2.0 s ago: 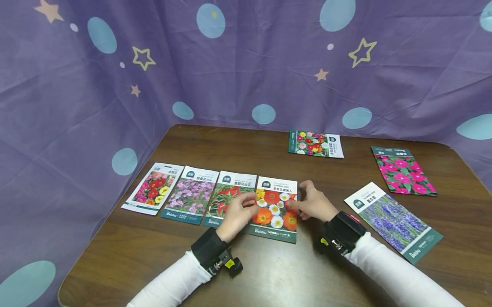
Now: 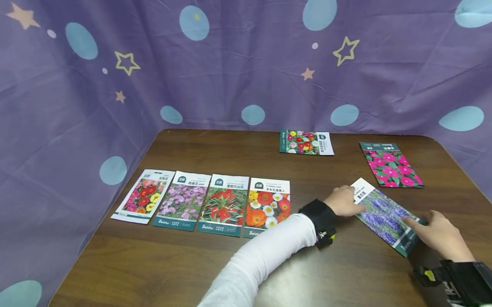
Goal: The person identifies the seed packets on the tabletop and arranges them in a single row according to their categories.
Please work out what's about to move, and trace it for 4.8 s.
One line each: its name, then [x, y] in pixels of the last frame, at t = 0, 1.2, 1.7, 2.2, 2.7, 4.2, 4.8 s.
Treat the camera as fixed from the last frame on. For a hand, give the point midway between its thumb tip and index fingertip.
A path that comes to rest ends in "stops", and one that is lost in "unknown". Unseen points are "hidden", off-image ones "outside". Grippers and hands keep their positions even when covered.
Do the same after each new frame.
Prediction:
purple lavender seed packet: [385, 216] [329, 197] [305, 200] [301, 219] [304, 198] [320, 213] [318, 213]
left hand: [366, 200] [299, 180] [282, 177] [289, 184] [278, 170] [301, 206] [300, 209]
right hand: [423, 218] [372, 191] [339, 190] [314, 210] [323, 193] [339, 203] [338, 206]

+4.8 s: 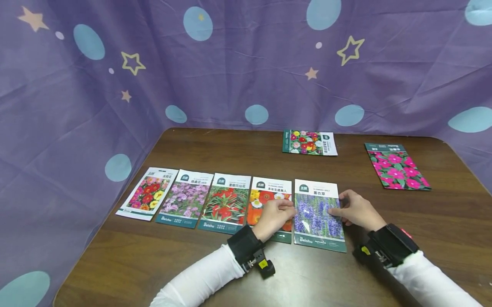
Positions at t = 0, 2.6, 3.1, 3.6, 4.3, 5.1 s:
pink periwinkle seed packet: [397, 166] [397, 166] [394, 165] [374, 169] [335, 175] [297, 206]
right hand: [340, 207] [422, 162] unknown

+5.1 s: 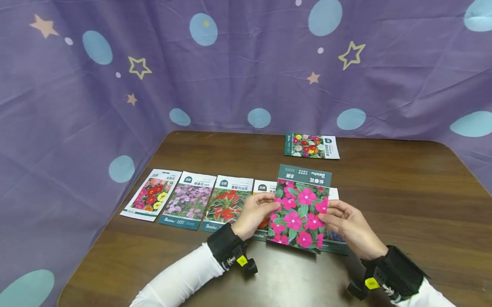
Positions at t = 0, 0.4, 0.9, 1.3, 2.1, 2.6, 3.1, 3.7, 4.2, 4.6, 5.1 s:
pink periwinkle seed packet: [299, 209] [294, 210] [298, 221] [300, 208] [300, 199] [301, 213] [303, 222] [310, 197] [319, 197] [346, 196] [375, 213]
left hand: [284, 201] [287, 194] [293, 204] [286, 175] [281, 189] [290, 198] [295, 197] [292, 187] [305, 190] [330, 187] [353, 205]
right hand: [327, 211] [332, 187] [322, 214] [326, 204] [324, 198] [317, 202] [315, 219] [324, 196] [335, 194] [366, 193] [396, 210]

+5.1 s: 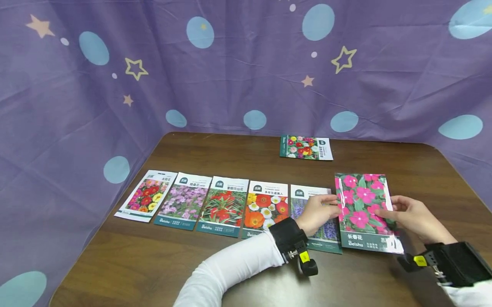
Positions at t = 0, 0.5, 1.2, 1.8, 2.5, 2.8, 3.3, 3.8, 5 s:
pink periwinkle seed packet: [366, 211] [367, 217] [363, 219] [363, 220] [353, 217] stops
left hand: [346, 205] [349, 213] [353, 218] [353, 219] [294, 152] [285, 135] [287, 138] [290, 143] [286, 140]
right hand: [387, 209] [388, 217] [387, 218] [387, 218] [369, 176] [354, 151] [341, 144] [333, 146] [341, 147]

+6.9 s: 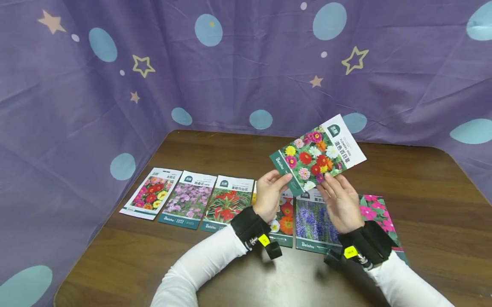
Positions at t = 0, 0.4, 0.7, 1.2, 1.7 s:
multicolored zinnia seed packet: [317, 156] [322, 162] [330, 159] [316, 182] [334, 187]
left hand: [295, 174] [300, 182] [295, 175] [300, 186] [320, 189]
right hand: [333, 172] [334, 172] [343, 168] [334, 185] [354, 188]

